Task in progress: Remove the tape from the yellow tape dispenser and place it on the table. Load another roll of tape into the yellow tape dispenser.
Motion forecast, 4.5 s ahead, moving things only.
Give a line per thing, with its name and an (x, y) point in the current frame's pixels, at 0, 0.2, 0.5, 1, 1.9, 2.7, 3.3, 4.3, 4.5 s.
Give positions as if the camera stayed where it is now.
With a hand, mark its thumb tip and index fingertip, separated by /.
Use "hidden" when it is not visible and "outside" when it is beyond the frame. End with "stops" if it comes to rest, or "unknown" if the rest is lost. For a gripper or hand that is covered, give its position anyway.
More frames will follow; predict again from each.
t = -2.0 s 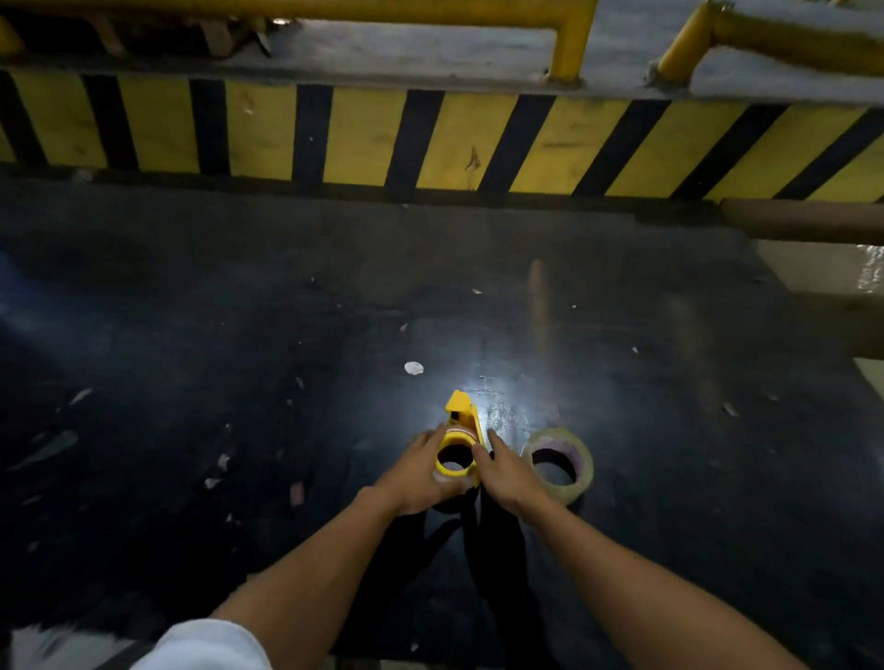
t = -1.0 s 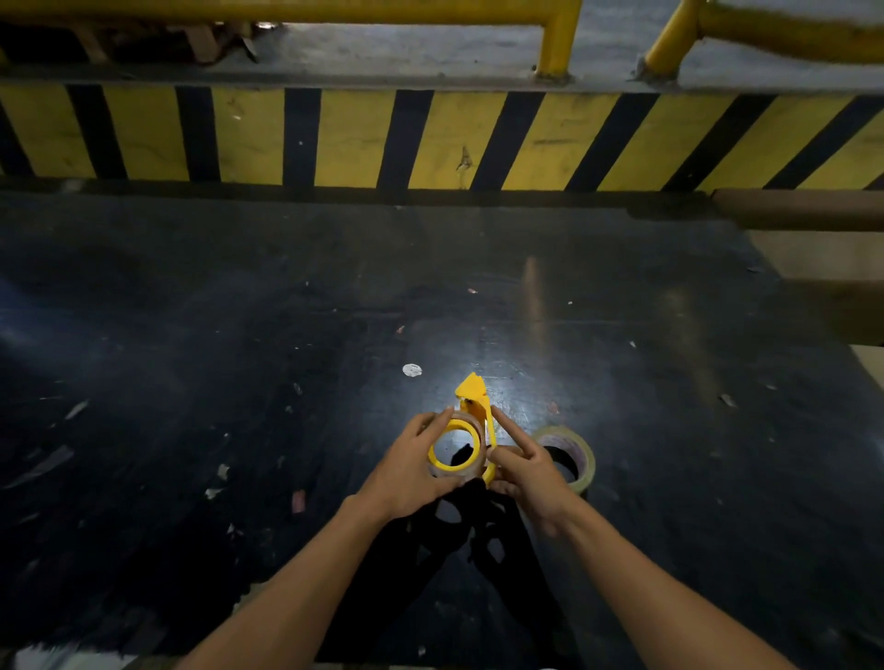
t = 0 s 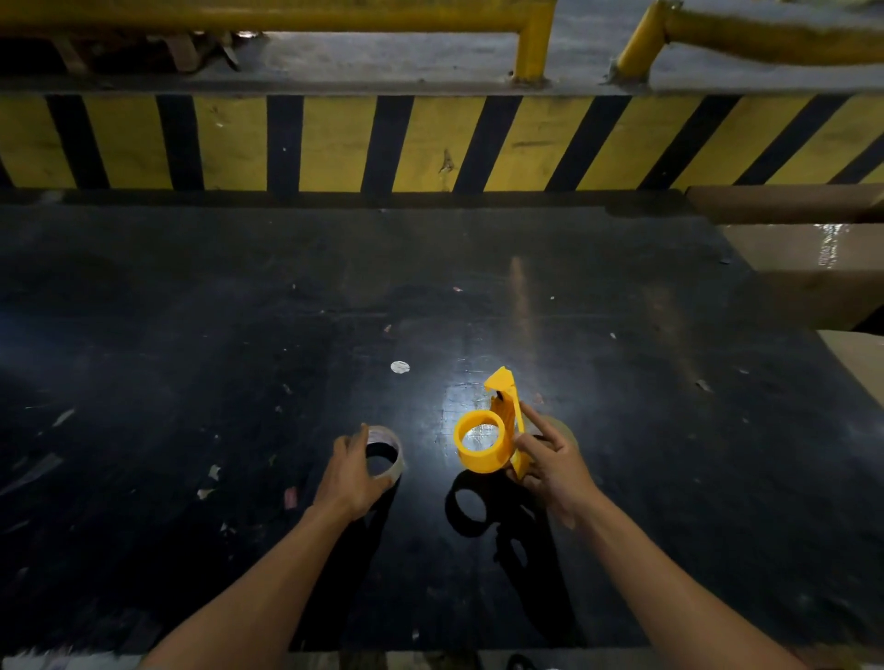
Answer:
yellow tape dispenser: (497, 426) (512, 422) (561, 412) (644, 435) (571, 429) (545, 417) (567, 400) (501, 387) (499, 385)
full clear tape roll: (555, 435) (555, 435) (555, 435) (586, 432) (583, 430) (552, 438) (581, 408) (546, 422) (543, 427)
left hand: (398, 472)/(359, 425) (405, 464)/(365, 417) (504, 456)/(479, 395) (574, 472)/(558, 417) (559, 443)/(532, 395) (543, 422)/(534, 409) (537, 405)/(485, 364) (543, 435)/(488, 341) (545, 433)/(486, 348)
right hand: (511, 439)/(514, 403) (526, 434)/(530, 399) (575, 426)/(583, 394) (658, 450)/(670, 421) (570, 449)/(575, 414) (540, 442)/(551, 411) (564, 430)/(569, 397) (511, 388)/(504, 362) (505, 383)/(503, 380)

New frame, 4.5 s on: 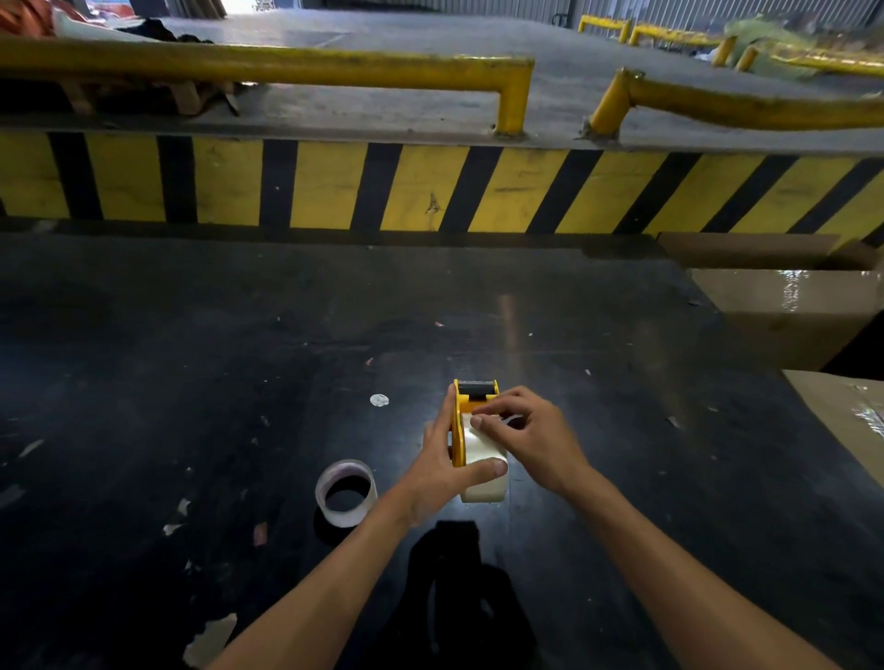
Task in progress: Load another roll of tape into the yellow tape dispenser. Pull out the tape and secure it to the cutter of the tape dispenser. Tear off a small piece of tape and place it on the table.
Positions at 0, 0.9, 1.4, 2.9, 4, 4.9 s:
yellow tape dispenser: (468, 419) (482, 427) (483, 427) (466, 424) (483, 396) (470, 432)
full clear tape roll: (482, 457) (493, 467) (490, 472) (447, 451) (460, 419) hidden
left hand: (511, 467)/(458, 382) (516, 480)/(478, 384) (512, 483)/(479, 385) (454, 456)/(445, 396) (480, 416)/(469, 376) (452, 451)/(447, 389)
right hand: (474, 417)/(473, 413) (505, 369)/(504, 387) (487, 364)/(487, 373) (493, 440)/(473, 424) (470, 444)/(490, 400) (483, 370)/(476, 352)

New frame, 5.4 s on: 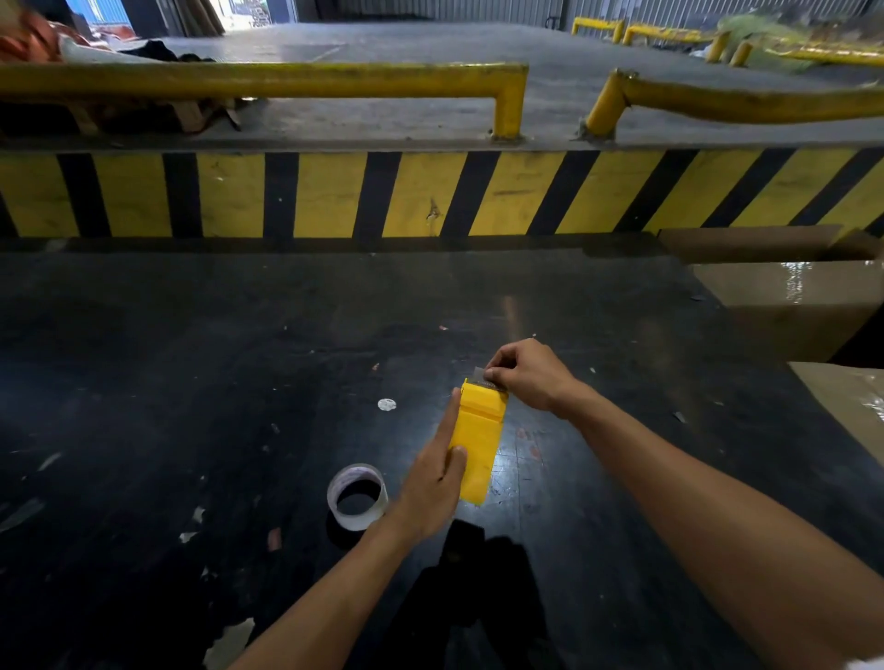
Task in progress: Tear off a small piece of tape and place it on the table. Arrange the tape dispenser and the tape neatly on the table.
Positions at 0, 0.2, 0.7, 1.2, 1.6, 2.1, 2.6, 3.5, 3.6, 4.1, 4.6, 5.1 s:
yellow tape dispenser: (478, 441) (479, 442) (486, 451) (485, 439) (458, 435) (465, 464) (453, 492) (460, 501) stops
nearly empty tape roll: (358, 497) (358, 497) (358, 497) (358, 497) (358, 497) (358, 497) (358, 497) (358, 497) (358, 497) (358, 497) (365, 509) (368, 526)
full clear tape roll: hidden hidden hidden hidden hidden (429, 484) (434, 510) (448, 516) stops
small piece of clear tape: hidden hidden hidden hidden (447, 384) (507, 428) (533, 461) (545, 554) stops
left hand: (466, 442)/(454, 385) (489, 443)/(459, 382) (490, 449)/(468, 400) (492, 434)/(464, 386) (461, 435)/(445, 408) (466, 478)/(453, 423) (471, 530)/(471, 453) (413, 568)/(395, 530) (410, 576)/(382, 539) (379, 555)/(355, 537) (381, 527)/(335, 481) (372, 557)/(334, 511)
right hand: (485, 371)/(484, 374) (487, 375)/(488, 380) (497, 380)/(497, 384) (499, 381)/(492, 385) (450, 389)/(446, 386) (508, 429)/(502, 436) (531, 468)/(527, 474) (548, 554)/(550, 551) (546, 552)/(554, 552) (554, 563)/(552, 559) (558, 567)/(552, 556) (541, 564)/(551, 553)

